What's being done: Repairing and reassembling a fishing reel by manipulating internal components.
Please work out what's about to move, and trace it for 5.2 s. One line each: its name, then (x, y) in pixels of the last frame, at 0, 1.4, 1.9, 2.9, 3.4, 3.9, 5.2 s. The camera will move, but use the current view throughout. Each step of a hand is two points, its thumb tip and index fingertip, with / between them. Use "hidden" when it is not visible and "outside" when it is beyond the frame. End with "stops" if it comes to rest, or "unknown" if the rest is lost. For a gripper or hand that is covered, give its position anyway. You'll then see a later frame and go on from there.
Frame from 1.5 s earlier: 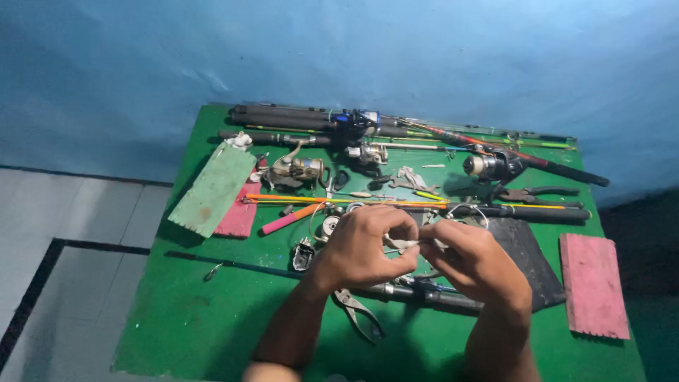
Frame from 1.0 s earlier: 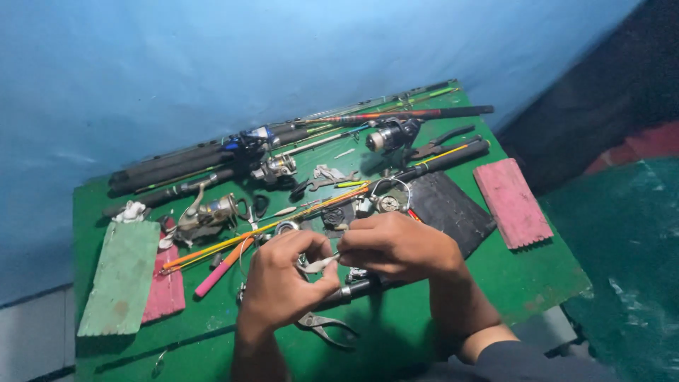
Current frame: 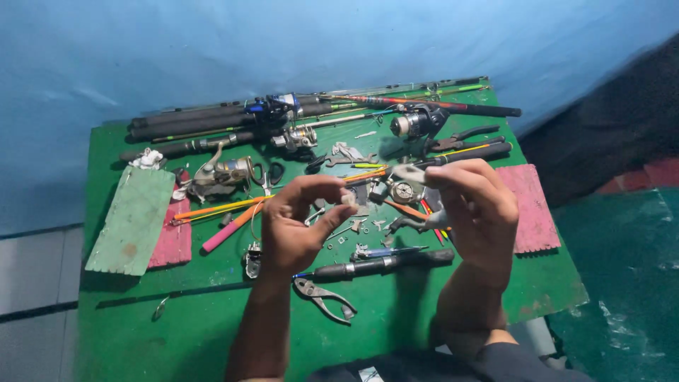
grey cloth rag: (418, 180) (370, 222) (380, 210) (370, 233) (370, 227) (368, 227) (364, 230)
small white bushing ring: (348, 197) (358, 195) (372, 209) (350, 195) (361, 198) (360, 196) (366, 198)
left hand: (358, 209)/(347, 184) (361, 199)/(338, 176) (366, 213)/(366, 208) (352, 201)/(347, 187) (359, 204)/(355, 187) (359, 199)/(358, 185) (369, 201)/(363, 189)
right hand: (441, 188)/(429, 174) (368, 197)/(367, 190) (384, 194)/(384, 195) (401, 215)/(402, 204) (389, 202)/(391, 196) (381, 197)/(384, 184) (376, 192)/(373, 192)

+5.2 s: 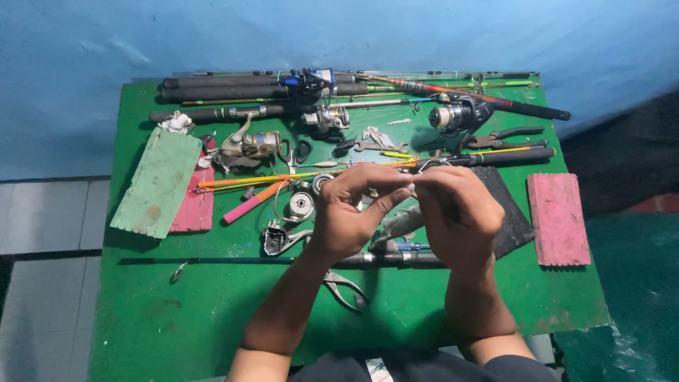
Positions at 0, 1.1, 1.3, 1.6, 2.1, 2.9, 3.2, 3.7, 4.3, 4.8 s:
small white bushing ring: (411, 188) (407, 184) (399, 179) (405, 183) (400, 181) (397, 188) (393, 186) (387, 183) (380, 178) (394, 187)
left hand: (413, 192)/(409, 178) (406, 188)/(405, 176) (401, 183)/(401, 171) (404, 185)/(404, 175) (399, 180)/(400, 173) (394, 188)/(395, 178) (383, 192)/(397, 194) (390, 196)/(394, 195) (372, 179)/(379, 165) (390, 191)/(389, 174)
right hand: (420, 183)/(417, 182) (408, 189)/(428, 175) (403, 185)/(403, 183) (413, 181)/(416, 181) (414, 180)/(409, 181) (408, 179)/(399, 189) (401, 198)/(405, 195) (392, 192)/(393, 195) (425, 192)/(430, 185) (403, 197)/(416, 191)

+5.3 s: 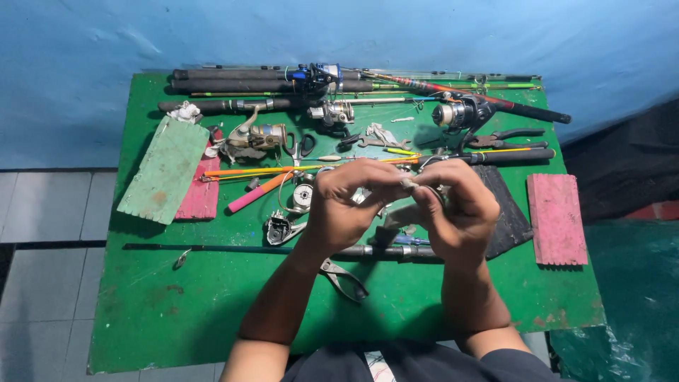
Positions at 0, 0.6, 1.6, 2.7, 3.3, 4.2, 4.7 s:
grey cloth rag: (405, 215) (420, 209) (434, 243) (350, 236) stops
small white bushing ring: (406, 184) (389, 172) (331, 178) (347, 212) (352, 215) (356, 219) (357, 220)
left hand: (408, 190)/(407, 181) (389, 178)/(388, 161) (328, 187)/(328, 170) (351, 223)/(350, 219) (353, 218)/(352, 214) (357, 223)/(356, 216) (358, 223)/(354, 218)
right hand: (415, 187)/(415, 184) (433, 184)/(433, 177) (479, 222)/(463, 209) (356, 217)/(356, 215) (359, 217)/(357, 219) (360, 225)/(360, 219) (362, 222)/(362, 222)

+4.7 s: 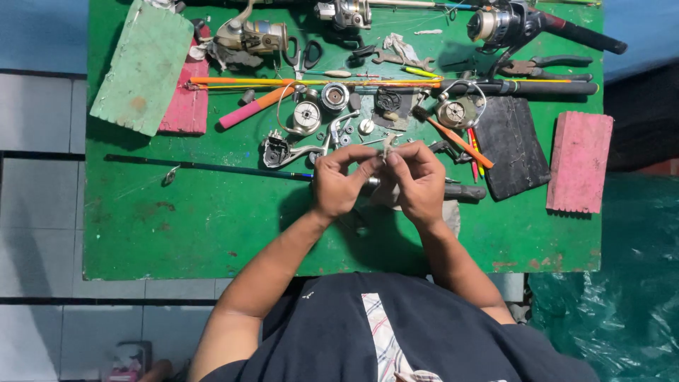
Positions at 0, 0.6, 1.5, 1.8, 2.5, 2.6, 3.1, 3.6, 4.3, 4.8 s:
grey cloth rag: (386, 191) (404, 198) (453, 196) (445, 197) (441, 193) stops
small metal reel part: hidden hidden (398, 143) (398, 143) (398, 143) (397, 141) (393, 130) (380, 131) (354, 131) (365, 128)
orange toothbrush: (456, 139) (456, 139) (456, 139) (456, 139) (456, 139) (456, 139) (456, 139) (456, 139) (435, 123) (415, 123)
left hand: (383, 161)/(379, 154) (384, 159)/(385, 154) (347, 167)/(354, 161) (349, 166)/(354, 160) (355, 161)/(361, 153) (363, 157)/(367, 150) (386, 145)/(381, 116) (383, 135)/(382, 125) (357, 140)/(348, 127) (361, 133)/(361, 124)
right hand: (388, 158)/(387, 159) (417, 150)/(410, 154) (457, 193)/(455, 182) (429, 188)/(429, 179) (409, 163)/(413, 152) (400, 158)/(407, 150) (399, 131)/(397, 130) (392, 143)/(384, 137) (435, 136)/(440, 128) (422, 136)/(418, 122)

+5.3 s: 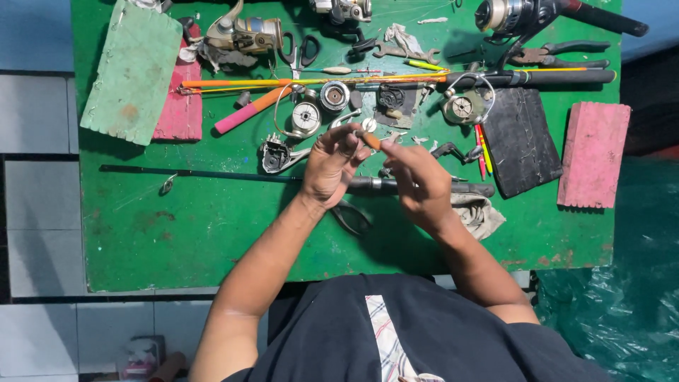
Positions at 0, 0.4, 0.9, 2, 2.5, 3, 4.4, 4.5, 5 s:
orange toothbrush: (382, 150) (384, 151) (386, 157) (379, 187) (410, 152) (405, 150) (380, 159) (379, 160) (398, 166)
left hand: (356, 139)/(357, 125) (358, 138)/(361, 128) (345, 135)/(349, 129) (355, 143)/(350, 140) (343, 136)/(353, 125) (347, 128)/(349, 107) (355, 128)/(339, 100) (367, 138)/(347, 105) (364, 134)/(340, 114)
right hand: (391, 158)/(381, 140) (388, 163)/(376, 150) (386, 164)/(371, 151) (383, 163)/(368, 149) (412, 145)/(410, 121) (414, 149)/(416, 120) (389, 154)/(385, 137) (388, 152)/(382, 137) (406, 150)/(395, 141)

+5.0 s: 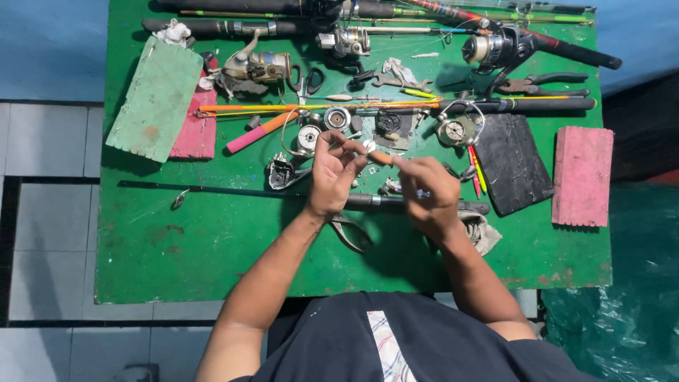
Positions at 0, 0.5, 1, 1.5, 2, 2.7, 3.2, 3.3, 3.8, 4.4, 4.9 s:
small metal reel part: (365, 155) (368, 158) (369, 153) (384, 171) (388, 171) (367, 151) (361, 149) (363, 150) (376, 162) (371, 161) (382, 159)
orange toothbrush: (390, 161) (431, 153) (418, 156) (411, 180) (412, 181) (388, 160) (387, 160) (386, 162) (396, 152) (395, 150) (416, 166)
left hand: (365, 157)/(344, 140) (366, 160)/(346, 142) (368, 154)/(353, 141) (385, 174)/(376, 151) (388, 174)/(378, 149) (368, 156)/(349, 141) (358, 150)/(338, 142) (361, 152)/(340, 145) (374, 162)/(352, 158) (369, 161)/(342, 159) (382, 161)/(357, 153)
right hand: (403, 169)/(393, 161) (424, 151)/(408, 147) (410, 154)/(399, 154) (393, 176)/(392, 164) (390, 176)/(392, 167) (400, 172)/(389, 157) (400, 170)/(388, 158) (396, 172)/(386, 160) (406, 166)/(395, 150) (407, 164)/(398, 149) (397, 174)/(398, 154)

